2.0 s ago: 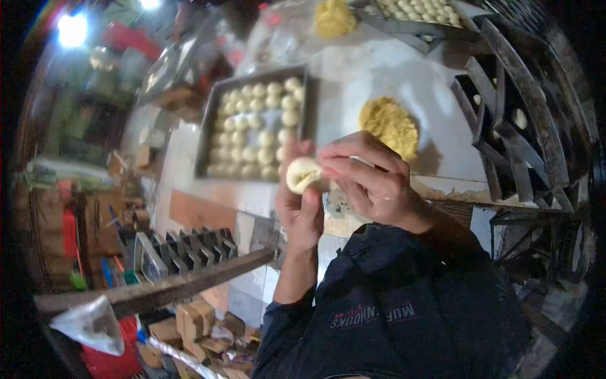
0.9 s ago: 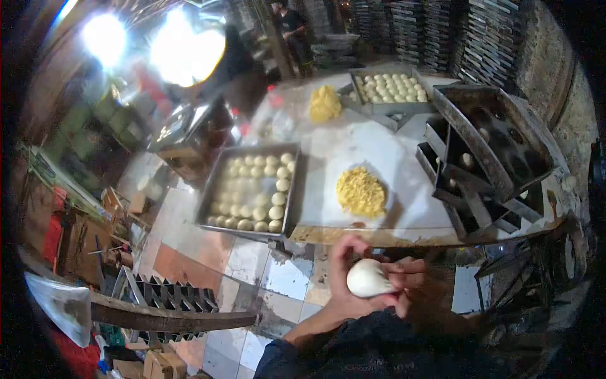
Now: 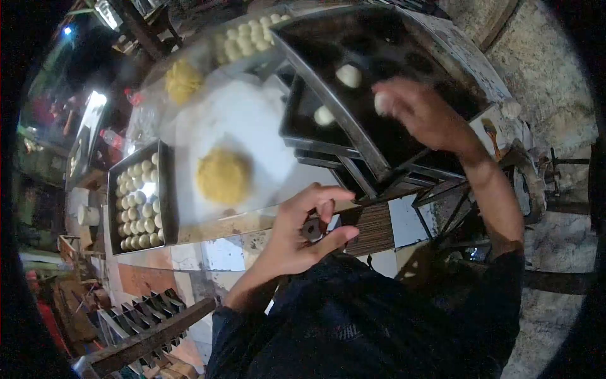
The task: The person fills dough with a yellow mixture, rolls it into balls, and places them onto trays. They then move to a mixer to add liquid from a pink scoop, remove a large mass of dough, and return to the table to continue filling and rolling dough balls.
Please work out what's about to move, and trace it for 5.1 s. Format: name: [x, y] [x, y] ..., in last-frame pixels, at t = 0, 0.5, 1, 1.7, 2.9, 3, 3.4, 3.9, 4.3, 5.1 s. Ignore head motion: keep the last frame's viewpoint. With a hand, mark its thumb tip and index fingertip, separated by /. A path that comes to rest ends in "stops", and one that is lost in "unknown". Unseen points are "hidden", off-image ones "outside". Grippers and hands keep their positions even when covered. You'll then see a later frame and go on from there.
pale dough ball: [383, 102] [386, 116] stops
pale dough ball: hidden hidden hidden [252, 206] [173, 198] [178, 188] [186, 157] [147, 193] [147, 300] [197, 286]
pinch of yellow filling: hidden hidden hidden hidden hidden [220, 150] [189, 162] [138, 185] hidden hidden
left hand: [351, 234]/[346, 203] [152, 205]/[153, 202] [145, 180]/[137, 179] [243, 211]/[230, 186] [160, 198]/[171, 185] [169, 187]/[176, 175] [187, 154]/[193, 148] [148, 208]/[133, 191] [149, 307]/[135, 297] [217, 313]/[174, 247]
right hand: [392, 118]/[386, 101] [426, 142]/[428, 102] [246, 178]/[250, 169] [238, 207]/[234, 186] [218, 159]/[219, 149] [218, 153]/[218, 148] [197, 148]/[188, 137] [142, 195]/[144, 185] [142, 309]/[135, 296] [218, 296]/[205, 300]

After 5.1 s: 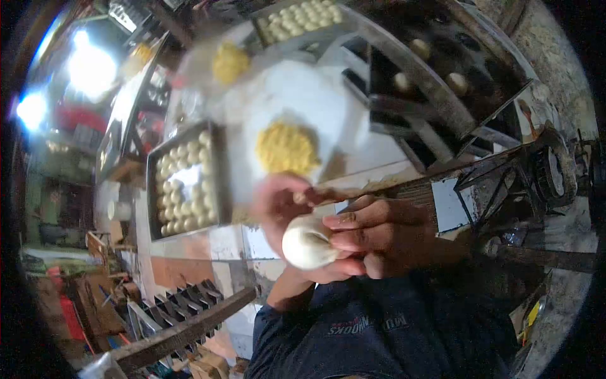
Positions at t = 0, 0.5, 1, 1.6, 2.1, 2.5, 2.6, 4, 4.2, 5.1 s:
pale dough ball: [308, 243] [402, 112] hidden hidden [385, 23] stops
pale dough ball: hidden hidden hidden hidden [309, 115] [342, 146] [345, 155] [259, 150] [253, 124] [190, 276]
pinch of yellow filling: hidden hidden hidden hidden hidden hidden hidden [266, 132] [262, 119] hidden
left hand: [358, 262]/[294, 186] [438, 111]/[434, 99] [333, 120]/[324, 95] [194, 156]/[193, 166] [301, 126]/[283, 103] [344, 141]/[325, 119] [339, 158]/[315, 128] [252, 145]/[258, 140] [256, 123]/[259, 119] [204, 274]/[182, 263]
right hand: [343, 248]/[340, 249] [447, 105]/[435, 75] [388, 34]/[376, 20] [332, 59]/[329, 47] [312, 122]/[305, 110] [342, 138]/[332, 115] [337, 144]/[329, 131] [274, 131]/[267, 121] [270, 116]/[262, 102] [193, 285]/[184, 266]

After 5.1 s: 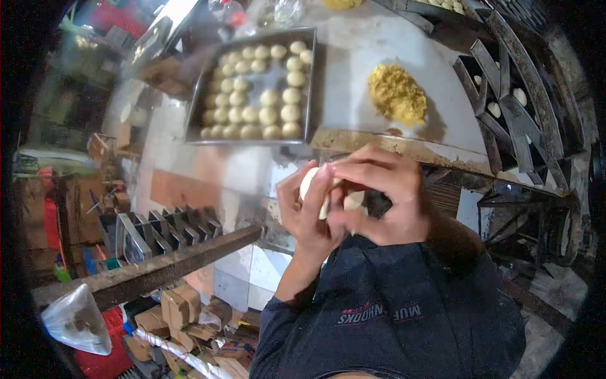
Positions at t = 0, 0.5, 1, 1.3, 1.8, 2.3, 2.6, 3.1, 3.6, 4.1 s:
pale dough ball: [315, 189] [404, 197] [529, 143] [553, 147] [548, 85] stops
pale dough ball: hidden hidden hidden hidden hidden hidden [337, 33] [466, 100] [384, 152] [358, 142]
left hand: [344, 190]/[328, 163] [417, 223]/[408, 179] [552, 143]/[544, 143] [550, 161]/[547, 146] [503, 121]/[501, 104] [298, 66]/[285, 73] [349, 35]/[332, 20] [482, 91]/[476, 80] [401, 151]/[403, 141] [355, 136]/[358, 123]
right hand: [337, 204]/[336, 168] [421, 212]/[431, 185] [554, 165]/[556, 146] [575, 153]/[573, 140] [551, 85]/[549, 72] [548, 86]/[544, 81] [502, 86]/[499, 77] [499, 97]/[495, 75] [416, 121]/[403, 117] [408, 101]/[411, 93]

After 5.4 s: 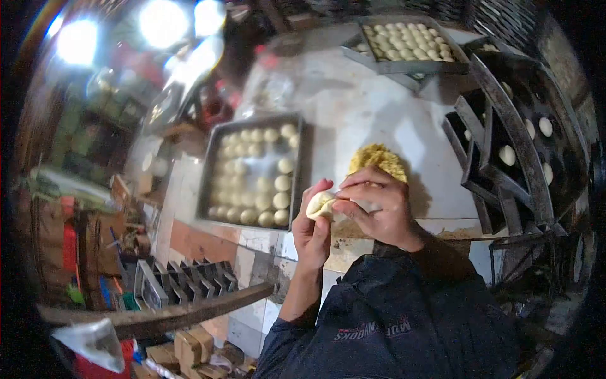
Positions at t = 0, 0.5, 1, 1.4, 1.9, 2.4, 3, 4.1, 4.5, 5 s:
pale dough ball: [322, 206] [268, 321] [372, 318] [507, 222] [534, 75] [526, 91] stops
pale dough ball: hidden hidden hidden hidden hidden hidden [322, 162] [302, 278] [302, 254] [360, 191]
left hand: [323, 216]/[318, 183] [290, 326]/[266, 305] [404, 338]/[362, 280] [512, 218]/[502, 215] [527, 197]/[525, 163] [292, 218]/[293, 205] [320, 173]/[301, 154] [291, 288]/[301, 277] [282, 258]/[298, 240] [361, 179]/[366, 174]
right hand: [342, 200]/[343, 185] [277, 329]/[273, 319] [391, 316]/[395, 317] [535, 237]/[542, 216] [533, 75]/[530, 72] [544, 53]/[542, 42] [384, 174]/[381, 159] [282, 272]/[276, 263] [370, 218]/[370, 212] [399, 183]/[399, 172]

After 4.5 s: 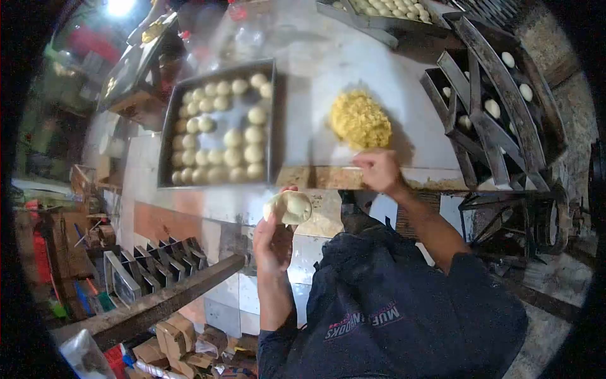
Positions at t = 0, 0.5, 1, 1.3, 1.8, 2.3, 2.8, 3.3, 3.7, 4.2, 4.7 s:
pale dough ball: [289, 208] [355, 124] [367, 100] [347, 107] [243, 284] [289, 311] [510, 220] [540, 184] [538, 127] stops
pinch of yellow filling: hidden hidden [378, 95] [348, 105] hidden hidden hidden hidden hidden hidden hidden
left hand: [273, 209]/[287, 188] [351, 119]/[352, 116] [368, 101]/[369, 101] [342, 103]/[338, 91] [257, 290]/[239, 255] [300, 321]/[295, 294] [528, 241]/[533, 181] [535, 195]/[537, 186] [537, 193]/[540, 176] [253, 111]/[243, 114] [434, 117]/[423, 74]
right hand: [359, 164]/[358, 157] [386, 129]/[385, 117] [388, 100]/[381, 89] [370, 102]/[365, 95] [259, 275]/[253, 258] [308, 316]/[304, 308] [516, 227]/[510, 220] [555, 200]/[560, 185] [539, 136]/[538, 116] [571, 157]/[571, 145] [448, 124]/[441, 113]

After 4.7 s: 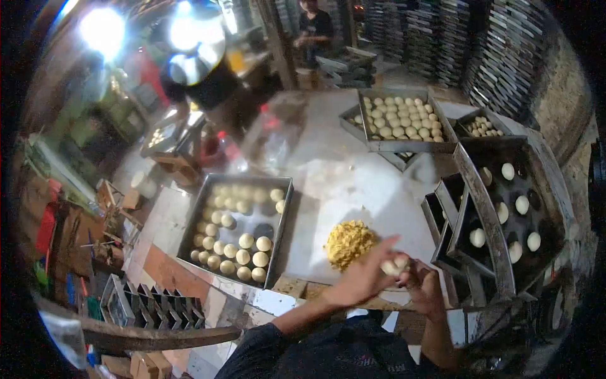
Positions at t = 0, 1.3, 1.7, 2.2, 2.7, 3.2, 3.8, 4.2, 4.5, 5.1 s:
pale dough ball: [394, 267] [281, 317] [319, 259] [344, 236] [336, 240] [235, 333] [264, 373] [444, 351] [497, 308] [549, 185]
pinch of yellow filling: hidden hidden hidden [372, 229] [338, 239] [235, 332] hidden hidden hidden hidden
left hand: [392, 270]/[387, 233] [270, 313]/[286, 305] [314, 256]/[320, 246] [343, 233]/[343, 228] [336, 239]/[335, 226] [238, 339]/[242, 312] [256, 377]/[276, 357] [459, 367]/[456, 313] [524, 288]/[512, 293] [534, 288]/[540, 249]
right hand: [405, 275]/[406, 260] [335, 291]/[338, 285] [366, 248]/[365, 240] [376, 232]/[373, 222] [350, 243]/[350, 233] [251, 334]/[251, 325] [278, 374]/[276, 370] [451, 371]/[453, 354] [527, 307]/[524, 291] [548, 185]/[545, 185]

